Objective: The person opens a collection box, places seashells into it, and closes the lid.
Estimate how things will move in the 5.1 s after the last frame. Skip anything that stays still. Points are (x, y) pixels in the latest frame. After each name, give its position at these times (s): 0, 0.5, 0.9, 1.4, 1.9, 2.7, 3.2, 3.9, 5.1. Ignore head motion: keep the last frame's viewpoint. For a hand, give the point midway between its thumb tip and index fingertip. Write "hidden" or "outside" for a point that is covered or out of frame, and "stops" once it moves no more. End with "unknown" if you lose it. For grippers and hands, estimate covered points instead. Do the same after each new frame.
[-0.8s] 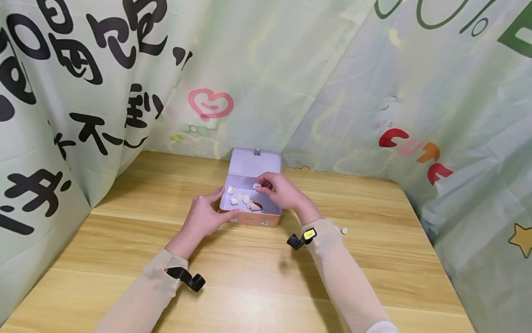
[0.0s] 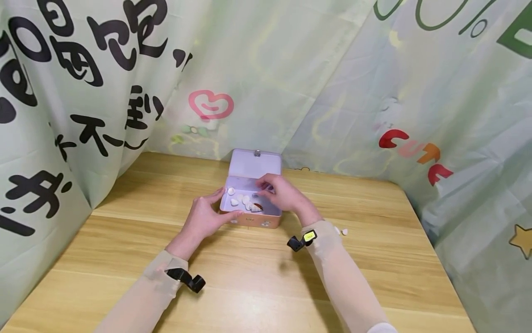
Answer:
white oval seashell: (338, 230) (338, 230) (338, 230) (338, 230) (338, 230) (337, 229) (337, 223) (328, 208) (295, 190)
right hand: (263, 190) (283, 189) (304, 195) (324, 205) (338, 218) (340, 233) (340, 227) (332, 209) (298, 192)

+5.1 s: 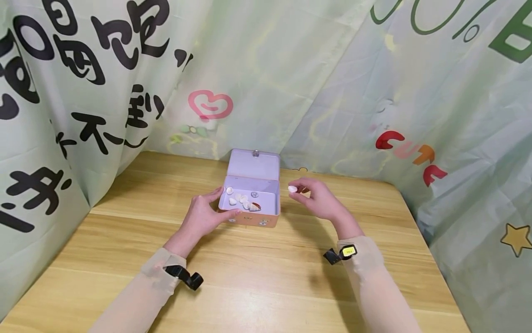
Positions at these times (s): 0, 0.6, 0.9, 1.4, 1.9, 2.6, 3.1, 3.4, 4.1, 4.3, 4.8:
white oval seashell: (293, 189) (274, 185) (264, 184) (256, 187) (250, 190) (242, 197) stops
right hand: (296, 191) (276, 188) (267, 188) (259, 191) (254, 193) (264, 192) (304, 195) (324, 203) (344, 223) (345, 229) (346, 232)

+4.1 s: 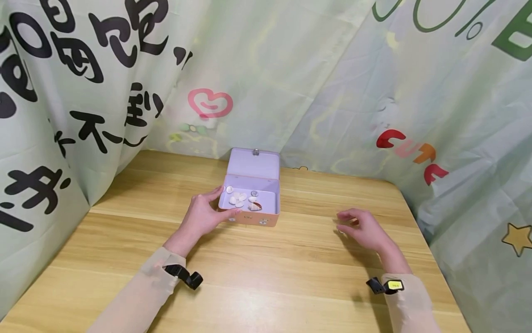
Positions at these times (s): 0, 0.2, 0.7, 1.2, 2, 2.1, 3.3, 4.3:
small white seashell: (341, 230) (342, 230) (341, 230) (340, 232) (335, 212) (332, 208) (291, 190) (264, 189)
right hand: (344, 222) (345, 228) (347, 231) (344, 233) (339, 212) (336, 208) (294, 191) (268, 190)

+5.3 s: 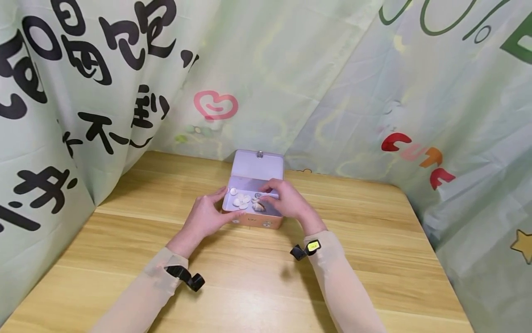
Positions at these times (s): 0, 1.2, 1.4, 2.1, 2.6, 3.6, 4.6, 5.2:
left hand: (240, 200) (241, 171) (240, 168) (237, 162) (242, 165) stops
right hand: (267, 196) (291, 182) (291, 178) (291, 175) (289, 177) (290, 175) (292, 176) (293, 179)

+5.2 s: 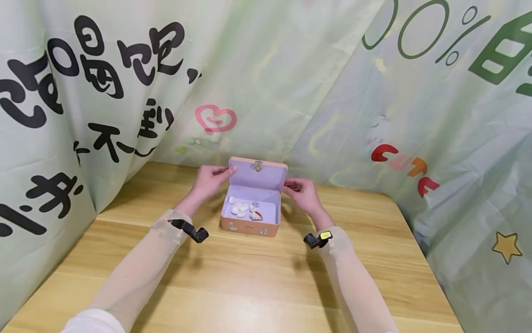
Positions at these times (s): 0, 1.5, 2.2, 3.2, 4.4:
left hand: (239, 169) (240, 176) (239, 180) (237, 188) (235, 202)
right hand: (288, 186) (287, 194) (262, 200) (258, 206) (255, 225)

